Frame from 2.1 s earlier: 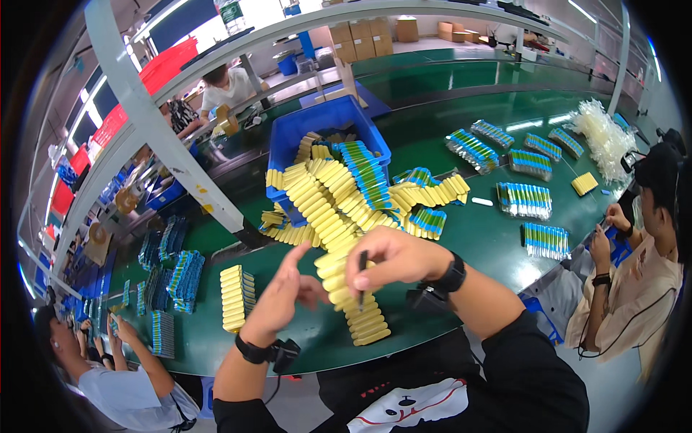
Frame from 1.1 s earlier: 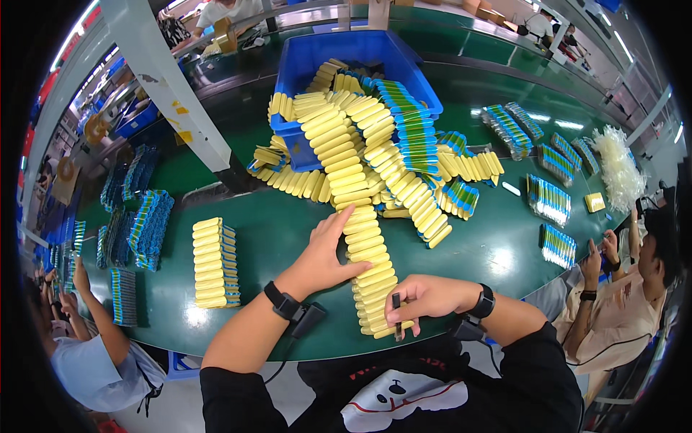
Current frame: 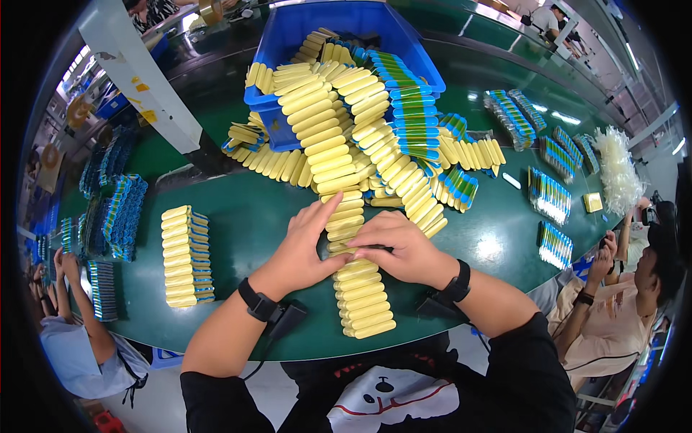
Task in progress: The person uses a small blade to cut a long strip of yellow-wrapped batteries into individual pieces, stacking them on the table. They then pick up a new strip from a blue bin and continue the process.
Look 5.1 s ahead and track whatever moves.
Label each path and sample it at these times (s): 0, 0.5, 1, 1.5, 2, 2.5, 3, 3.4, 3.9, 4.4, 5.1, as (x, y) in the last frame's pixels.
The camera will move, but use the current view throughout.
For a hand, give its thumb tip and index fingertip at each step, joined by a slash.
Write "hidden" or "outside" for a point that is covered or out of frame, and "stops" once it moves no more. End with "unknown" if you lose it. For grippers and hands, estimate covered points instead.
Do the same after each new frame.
small black cutting blade: (371, 247) (384, 241) (404, 237) (399, 324) (408, 328) (367, 240) (395, 228) (395, 291) (393, 326) (379, 242) (403, 235)
long strip of yellow-wrapped batteries: (334, 179) (334, 175) (328, 164) (330, 194) (333, 190) (335, 181) (328, 157) (339, 186) (343, 194) (339, 180) (340, 153)
left hand: (348, 259)/(340, 193) (344, 259)/(338, 193) (327, 277)/(326, 208) (347, 279)/(330, 210) (347, 262)/(336, 211) (350, 263)/(335, 207) (347, 263)/(335, 207) (349, 286)/(348, 224) (348, 265)/(345, 215) (348, 269)/(341, 214) (347, 290)/(352, 230)
right hand: (360, 256)/(351, 246) (370, 250)/(366, 242) (400, 246)/(386, 245) (398, 335)/(389, 340) (405, 333)/(408, 340) (360, 249)/(347, 241) (387, 236)/(378, 232) (390, 299)/(381, 305) (391, 333)/(385, 339) (369, 250)/(355, 239) (390, 243)/(381, 237)

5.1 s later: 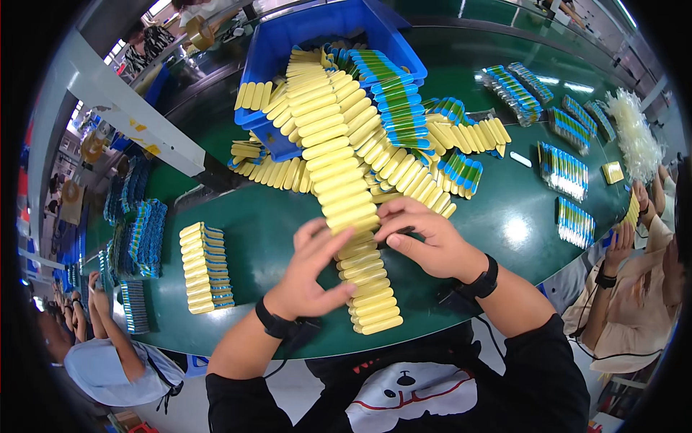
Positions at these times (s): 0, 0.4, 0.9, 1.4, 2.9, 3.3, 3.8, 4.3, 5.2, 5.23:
small black cutting blade: (400, 231) (402, 311) (415, 322) (369, 241) (402, 314) (399, 318) (386, 229) (396, 223) (407, 326) (404, 325)
long strip of yellow-wrapped batteries: (329, 157) (334, 189) (336, 188) (331, 176) (323, 189) (334, 191) (329, 173) (322, 159) (333, 194) (332, 195)
left hand: (353, 288)/(351, 230) (357, 277)/(347, 212) (358, 270)/(357, 216) (360, 266)/(349, 205) (357, 286)/(342, 225) (360, 269)/(352, 227) (364, 266)/(340, 213) (359, 267)/(338, 211) (357, 271)/(343, 218) (357, 269)/(345, 219)
right hand: (388, 240)/(378, 234) (400, 324)/(392, 327) (414, 332)/(410, 337) (366, 249)/(352, 239) (400, 325)/(391, 330) (397, 328)/(391, 334) (376, 236)/(366, 229) (388, 234)/(379, 227) (406, 339)/(403, 341) (404, 337)/(401, 338)

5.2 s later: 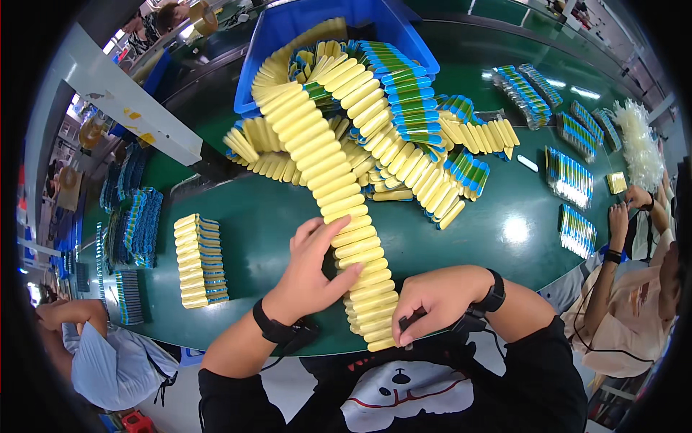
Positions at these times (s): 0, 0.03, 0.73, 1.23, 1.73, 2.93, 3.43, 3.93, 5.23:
small black cutting blade: (405, 329) (403, 327) (383, 235) (401, 224) (406, 299) (383, 231) (410, 257) (404, 309) (405, 220)
long strip of yellow-wrapped batteries: (335, 189) (334, 190) (327, 171) (316, 152) (314, 184) (322, 167) (326, 173) (340, 183) (320, 148)
left hand: (357, 270)/(344, 215) (357, 268)/(346, 216) (358, 265)/(350, 210) (358, 269)/(350, 209) (362, 282)/(344, 216) (359, 265)/(359, 209) (377, 313)/(384, 253) (352, 256)/(338, 205) (356, 268)/(347, 218)
right hand: (404, 342)/(400, 344) (402, 340)/(399, 341) (374, 243)/(362, 233) (393, 231)/(387, 226) (402, 313)/(398, 314) (376, 239)/(366, 231) (395, 272)/(392, 273) (397, 323)/(399, 325) (395, 227)/(389, 222)

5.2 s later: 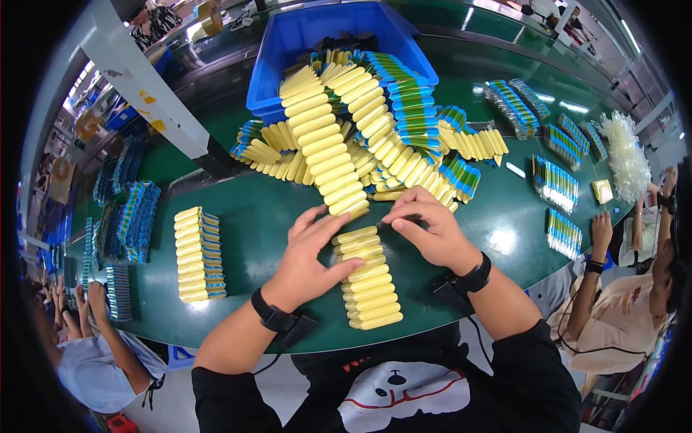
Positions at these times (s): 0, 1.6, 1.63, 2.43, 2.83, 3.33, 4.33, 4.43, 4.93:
small black cutting blade: (402, 219) (375, 234) (375, 233) (403, 289) (404, 310) (385, 232) (400, 240) (401, 253) (401, 302)
long strip of yellow-wrapped batteries: (323, 149) (330, 167) (330, 167) (338, 175) (337, 177) (336, 167) (347, 152) (354, 160) (350, 178)
left hand: (354, 265)/(346, 216) (363, 259)/(353, 203) (363, 259)/(353, 203) (363, 282)/(359, 221) (358, 257)/(347, 197) (357, 260)/(350, 198) (368, 300)/(374, 236) (370, 310)/(377, 244) (352, 258)/(346, 208)
right hand: (393, 225)/(387, 221) (368, 240)/(358, 233) (369, 240)/(359, 233) (400, 301)/(399, 308) (402, 322)/(399, 327) (375, 239)/(365, 233) (386, 254)/(379, 253) (390, 268)/(386, 269) (394, 313)/(397, 318)

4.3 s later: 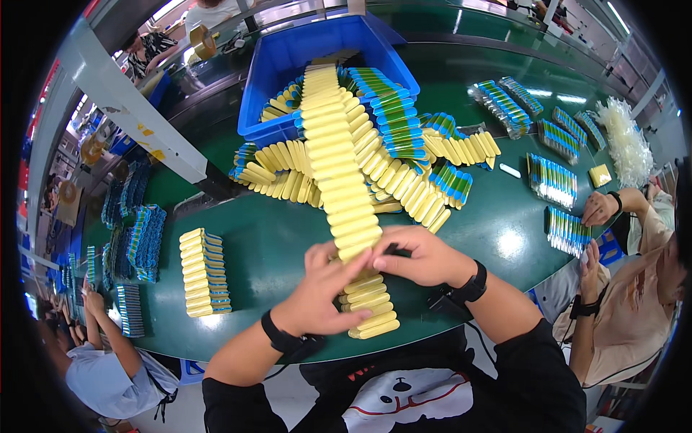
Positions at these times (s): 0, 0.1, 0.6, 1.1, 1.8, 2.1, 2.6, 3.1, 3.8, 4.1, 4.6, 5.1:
small black cutting blade: (391, 250) (393, 263) (397, 310) (396, 238) (388, 234) (368, 248) (392, 236) (402, 272) (413, 316) (389, 230) (387, 235) (395, 276)
long strip of yellow-wrapped batteries: (335, 168) (342, 176) (342, 193) (341, 185) (338, 179) (339, 176) (343, 168) (352, 185) (343, 186) (343, 177) (341, 165) (365, 187)
left hand: (365, 309)/(366, 248) (367, 319)/(369, 255) (349, 270)/(340, 222) (348, 272)/(338, 227) (350, 271)/(335, 222) (351, 272)/(334, 222) (352, 283)/(342, 229) (357, 320)/(368, 273) (357, 273)/(350, 221) (360, 273)/(347, 220) (359, 274)/(344, 216) (367, 317)/(373, 253)
right hand: (378, 265)/(373, 263) (383, 278)/(380, 279) (390, 321)/(394, 326) (381, 269)/(378, 272) (375, 245)/(367, 238) (360, 258)/(349, 248) (382, 245)/(373, 241) (394, 289)/(390, 291) (410, 328)/(411, 331) (377, 242)/(367, 238) (378, 244)/(370, 239) (388, 291)/(383, 294)

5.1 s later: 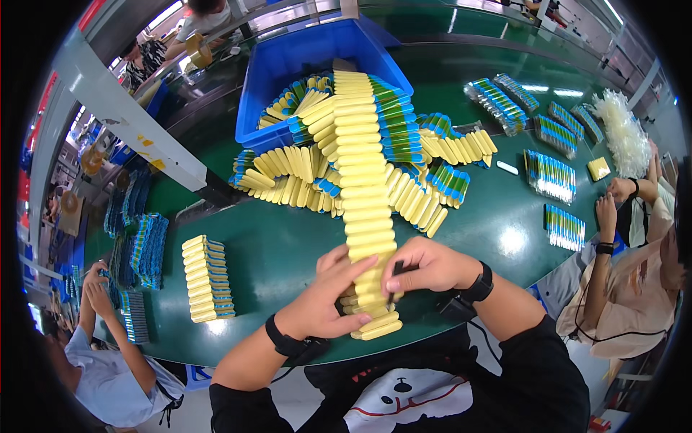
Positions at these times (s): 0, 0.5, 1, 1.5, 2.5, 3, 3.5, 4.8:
small black cutting blade: (396, 276) (400, 324) (402, 266) (376, 243) (402, 317) (389, 237) (392, 232) (387, 323)
long strip of yellow-wrapped batteries: (363, 189) (332, 196) (337, 190) (339, 183) (337, 196) (339, 186) (337, 165) (328, 196)
left hand: (369, 318)/(373, 255) (357, 278)/(353, 226) (360, 276)/(349, 222) (361, 277)/(349, 219) (357, 268)/(346, 219) (355, 266)/(346, 221) (355, 266)/(345, 219) (351, 269)/(338, 216)
right hand: (388, 291)/(383, 294) (400, 338)/(400, 340) (399, 293)/(400, 300) (369, 252)/(359, 245) (398, 329)/(395, 332) (377, 254)/(367, 250) (384, 239)/(377, 234) (380, 331)/(385, 338)

